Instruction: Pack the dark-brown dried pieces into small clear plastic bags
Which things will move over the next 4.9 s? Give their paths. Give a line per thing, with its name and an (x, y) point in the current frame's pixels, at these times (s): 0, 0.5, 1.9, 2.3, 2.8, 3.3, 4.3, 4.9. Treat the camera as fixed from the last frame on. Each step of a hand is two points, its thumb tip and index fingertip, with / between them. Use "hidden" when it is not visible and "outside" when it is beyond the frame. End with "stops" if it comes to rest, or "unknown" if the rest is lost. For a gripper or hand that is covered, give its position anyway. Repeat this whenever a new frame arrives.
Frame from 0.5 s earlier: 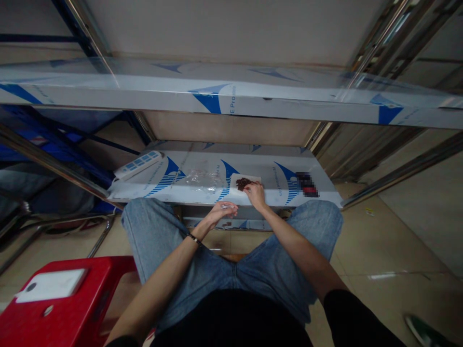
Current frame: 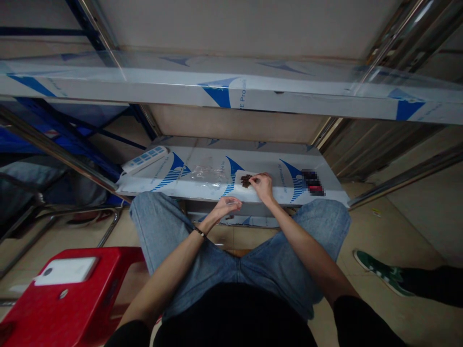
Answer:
right hand: (251, 180)/(249, 182) (234, 199)/(234, 202) unknown

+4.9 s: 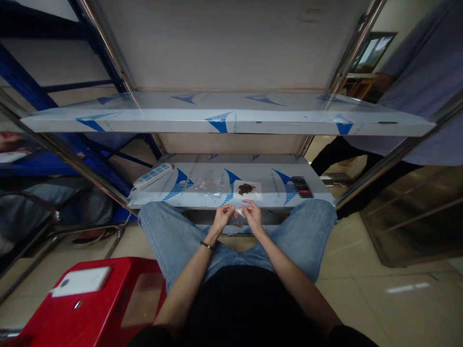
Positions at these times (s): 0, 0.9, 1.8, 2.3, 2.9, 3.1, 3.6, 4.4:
right hand: (241, 206)/(241, 204) (240, 208)/(239, 213) (240, 208)/(239, 211) (239, 208)/(239, 212) (240, 208)/(240, 211) (239, 208)/(240, 212) (237, 210)/(237, 214) (239, 206)/(239, 210)

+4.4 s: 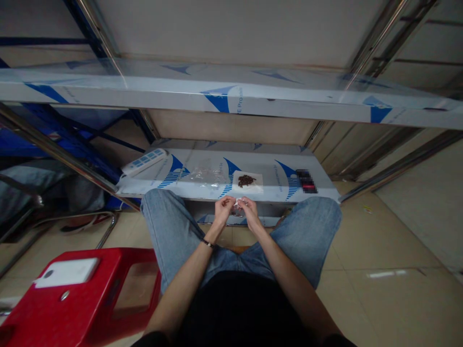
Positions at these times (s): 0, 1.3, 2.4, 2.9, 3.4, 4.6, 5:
small clear plastic bag: (237, 207) (234, 213) (283, 186) (276, 187) stops
left hand: (236, 200)/(236, 202) (234, 203)/(229, 208) (230, 205)/(228, 208) (233, 206)/(233, 209) (220, 189)/(221, 178) unknown
right hand: (238, 200)/(238, 205) (235, 204)/(231, 210) (282, 180)/(283, 180) (278, 183)/(281, 177) (275, 186)/(274, 183) (278, 183)/(274, 179) (246, 198)/(243, 194)

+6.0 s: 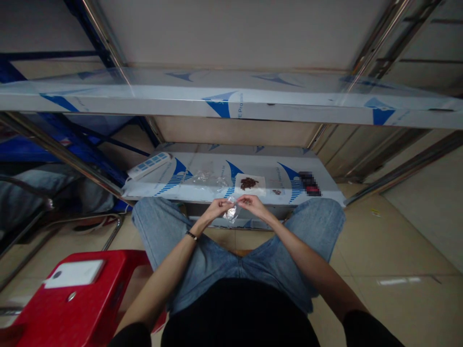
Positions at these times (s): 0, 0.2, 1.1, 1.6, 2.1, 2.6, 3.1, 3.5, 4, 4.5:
small clear plastic bag: (231, 210) (232, 213) (234, 211) (235, 215) (234, 223) (229, 197) (235, 203) stops
left hand: (234, 205)/(234, 207) (237, 208)/(235, 212) (241, 216)/(240, 211) (238, 217)/(238, 215) (236, 224)/(239, 221) (229, 201)/(229, 200) (238, 208)/(239, 204) (238, 211)/(239, 208) stops
right hand: (238, 203)/(237, 203) (236, 206)/(235, 205) (235, 208)/(233, 209) (237, 216)/(230, 217) (237, 228)/(233, 231) (257, 189)/(250, 183) (253, 189)/(249, 187) (252, 190)/(251, 190) (249, 189)/(248, 190) (235, 205)/(232, 207)

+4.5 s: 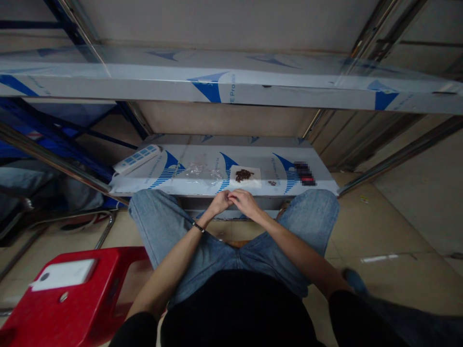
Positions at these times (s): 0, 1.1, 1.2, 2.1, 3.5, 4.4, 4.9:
left hand: (234, 202)/(232, 201) (237, 199)/(235, 198) (237, 199)/(236, 198) (234, 195)/(236, 195) (235, 195)/(235, 195) (239, 201)/(241, 201) (239, 202)/(241, 201)
right hand: (231, 199)/(228, 200) (246, 181)/(242, 177) (245, 183)/(241, 179) (237, 183)/(235, 183) (246, 181)/(245, 181) (241, 182)/(241, 180) (240, 183)/(243, 183)

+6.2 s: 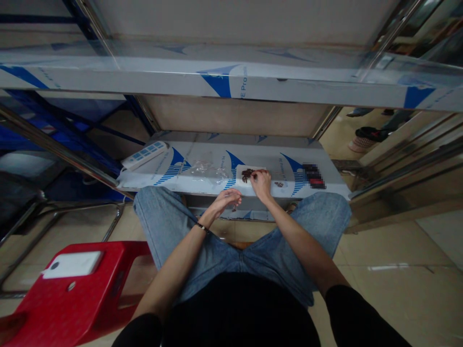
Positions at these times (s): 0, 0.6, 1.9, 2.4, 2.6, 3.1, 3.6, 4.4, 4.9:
right hand: (253, 176)/(251, 175) (238, 189)/(235, 191) (253, 176)/(250, 174) (250, 182)/(246, 180) (249, 182)/(246, 181) (249, 182)/(248, 180) (248, 183)/(246, 182) (243, 177)/(241, 178) (241, 184)/(240, 184)

